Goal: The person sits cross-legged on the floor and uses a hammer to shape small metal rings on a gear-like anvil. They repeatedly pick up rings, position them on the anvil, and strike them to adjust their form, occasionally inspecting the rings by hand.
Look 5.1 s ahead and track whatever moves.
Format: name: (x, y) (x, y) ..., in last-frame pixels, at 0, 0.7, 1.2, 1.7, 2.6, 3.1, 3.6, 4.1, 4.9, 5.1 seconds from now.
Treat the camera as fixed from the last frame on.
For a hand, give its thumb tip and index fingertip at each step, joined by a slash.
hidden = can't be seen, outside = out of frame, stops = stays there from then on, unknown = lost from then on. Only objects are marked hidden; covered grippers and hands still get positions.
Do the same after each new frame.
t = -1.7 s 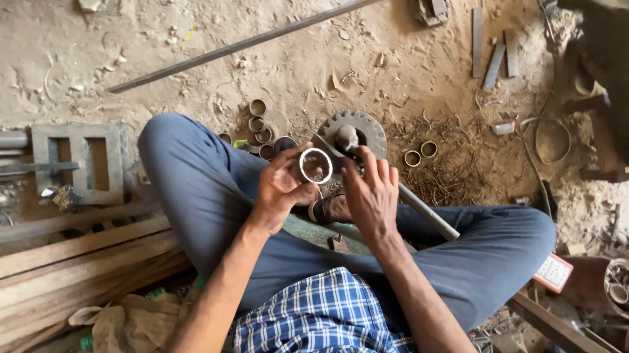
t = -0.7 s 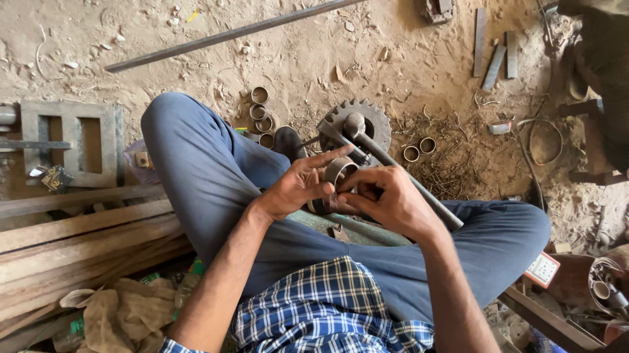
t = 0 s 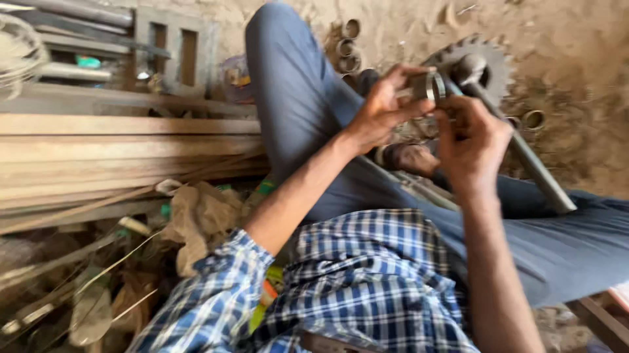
short steel ring: (428, 87) (407, 104) (394, 100) (409, 114) (409, 100) (403, 115) (397, 116) (400, 101) (412, 128) (415, 130)
left hand: (425, 109)/(429, 75) (399, 102)/(406, 87) (378, 91)/(396, 74) (402, 112)/(420, 92) (405, 119)/(413, 75) (395, 119)/(409, 103) (392, 112)/(407, 98) (398, 121)/(398, 84) (413, 155)/(424, 125) (413, 156)/(423, 126)
right hand: (439, 114)/(444, 108) (423, 133)/(429, 130) (435, 98)/(442, 73) (400, 142)/(408, 132) (409, 139)/(417, 125) (396, 148)/(401, 141) (414, 138)/(416, 133) (455, 124)/(450, 91) (424, 126)/(429, 116) (426, 125)/(431, 116)

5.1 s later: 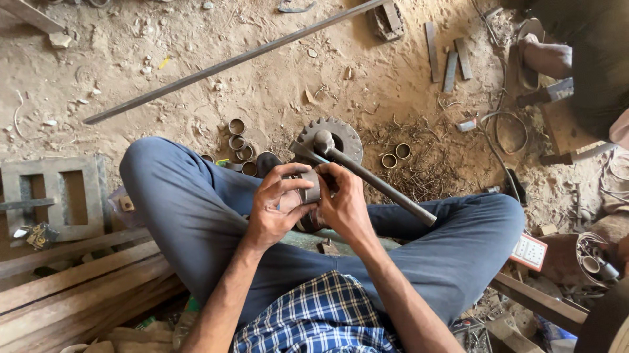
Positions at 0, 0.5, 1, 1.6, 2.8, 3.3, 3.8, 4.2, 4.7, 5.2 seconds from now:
short steel ring: (310, 186) (290, 167) (296, 168) (304, 162) (305, 160) (307, 157) (309, 162) (303, 158) (303, 154) (298, 166)
flat steel file: (311, 155) (306, 157) (325, 172) (325, 162) (324, 170) (327, 165) (324, 173) (323, 168) (316, 164) (315, 175)
left hand: (316, 208)/(310, 184) (299, 185)/(284, 151) (310, 181)/(297, 148) (314, 175)/(305, 142) (308, 173)/(312, 146) (310, 168)/(311, 142) (307, 176)/(317, 144) (307, 170)/(309, 143) (308, 166)/(311, 141) (296, 176)/(304, 144)
right hand: (319, 178)/(320, 169) (323, 181)/(324, 153) (335, 189)/(339, 175) (336, 186)/(334, 164) (329, 184)/(329, 176) (335, 191)/(333, 173) (330, 188)/(330, 178) (334, 190)/(331, 176) (326, 195)/(327, 172) (330, 199)/(329, 180)

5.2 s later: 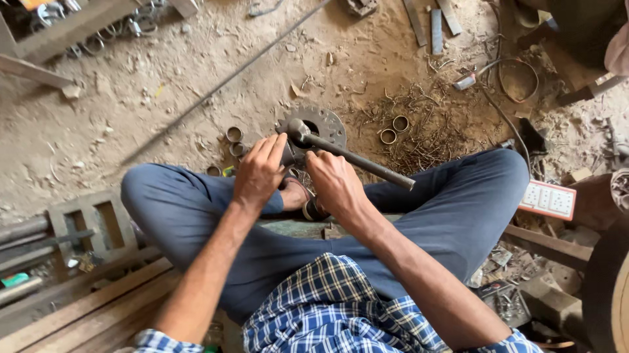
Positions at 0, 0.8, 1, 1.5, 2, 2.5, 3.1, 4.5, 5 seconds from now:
short steel ring: (285, 154) (289, 151) (288, 149) (293, 148) (288, 150) (280, 161) (274, 188) hidden hidden
flat steel file: (301, 159) (303, 156) (303, 156) (302, 157) (301, 158) (310, 156) (306, 173) stops
left hand: (286, 164)/(284, 132) (293, 166)/(284, 129) (292, 163)/(284, 132) (293, 161)/(291, 129) (294, 155)/(287, 138) (292, 172)/(283, 143) (262, 165)/(264, 154) (258, 178)/(261, 174) unknown
right hand: (322, 179)/(316, 161) (323, 171)/(316, 156) (326, 175)/(315, 147) (317, 169)/(313, 153) (320, 176)/(315, 157) (322, 177)/(319, 155) (310, 169)/(310, 146) (380, 144)/(375, 131) (352, 131)/(342, 118)

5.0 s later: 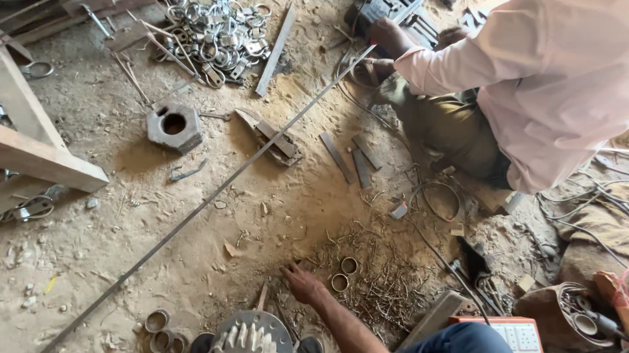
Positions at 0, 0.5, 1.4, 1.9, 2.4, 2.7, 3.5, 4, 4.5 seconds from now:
short steel ring: (297, 269) (303, 276) outside outside outside outside outside outside outside
right hand: (292, 279)/(278, 266) (299, 275)/(301, 280) outside outside outside outside outside outside outside

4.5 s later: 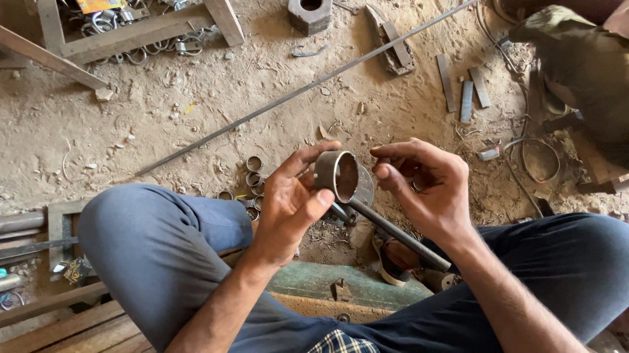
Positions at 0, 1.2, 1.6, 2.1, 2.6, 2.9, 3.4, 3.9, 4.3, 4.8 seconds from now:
short steel ring: (337, 176) (349, 190) (361, 195) (350, 189) (356, 185) (362, 185) (347, 176) (362, 192) (363, 195) (357, 187)
left hand: (333, 198)/(337, 148) (355, 216)/(348, 165) (365, 219)/(362, 169) (355, 213)/(350, 163) (361, 211)/(362, 164) (360, 210)/(365, 166) (356, 203)/(344, 156) (357, 217)/(368, 182) (361, 222)/(362, 185) (356, 214)/(359, 183)
right hand: (377, 172)/(377, 153) (363, 182)/(362, 169) (361, 185)/(359, 174) (361, 178)/(355, 171) (358, 177)/(354, 169) (358, 175)/(353, 167) (382, 157)/(360, 160) (363, 180)/(359, 175) (367, 184)/(358, 184) (368, 178)/(361, 173)

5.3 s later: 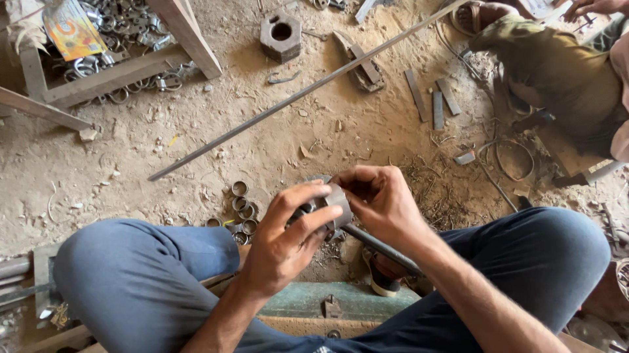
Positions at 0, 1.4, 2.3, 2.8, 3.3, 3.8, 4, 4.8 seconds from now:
short steel ring: (335, 206) (323, 195) (306, 182) (331, 196) (333, 198) (331, 198) (331, 197) (326, 198)
left hand: (334, 227)/(340, 204) (326, 221)/(315, 174) (297, 200)/(297, 162) (337, 222)/(320, 178) (341, 226)/(325, 181) (337, 227)/(326, 183) (337, 221)/(323, 175) (328, 219)/(322, 176)
right hand: (337, 194)/(331, 188) (339, 183)/(342, 177) (352, 168)/(355, 152) (341, 182)/(340, 172) (340, 182)/(339, 169) (340, 184)/(339, 172) (341, 183)/(338, 170) (336, 191)/(333, 180)

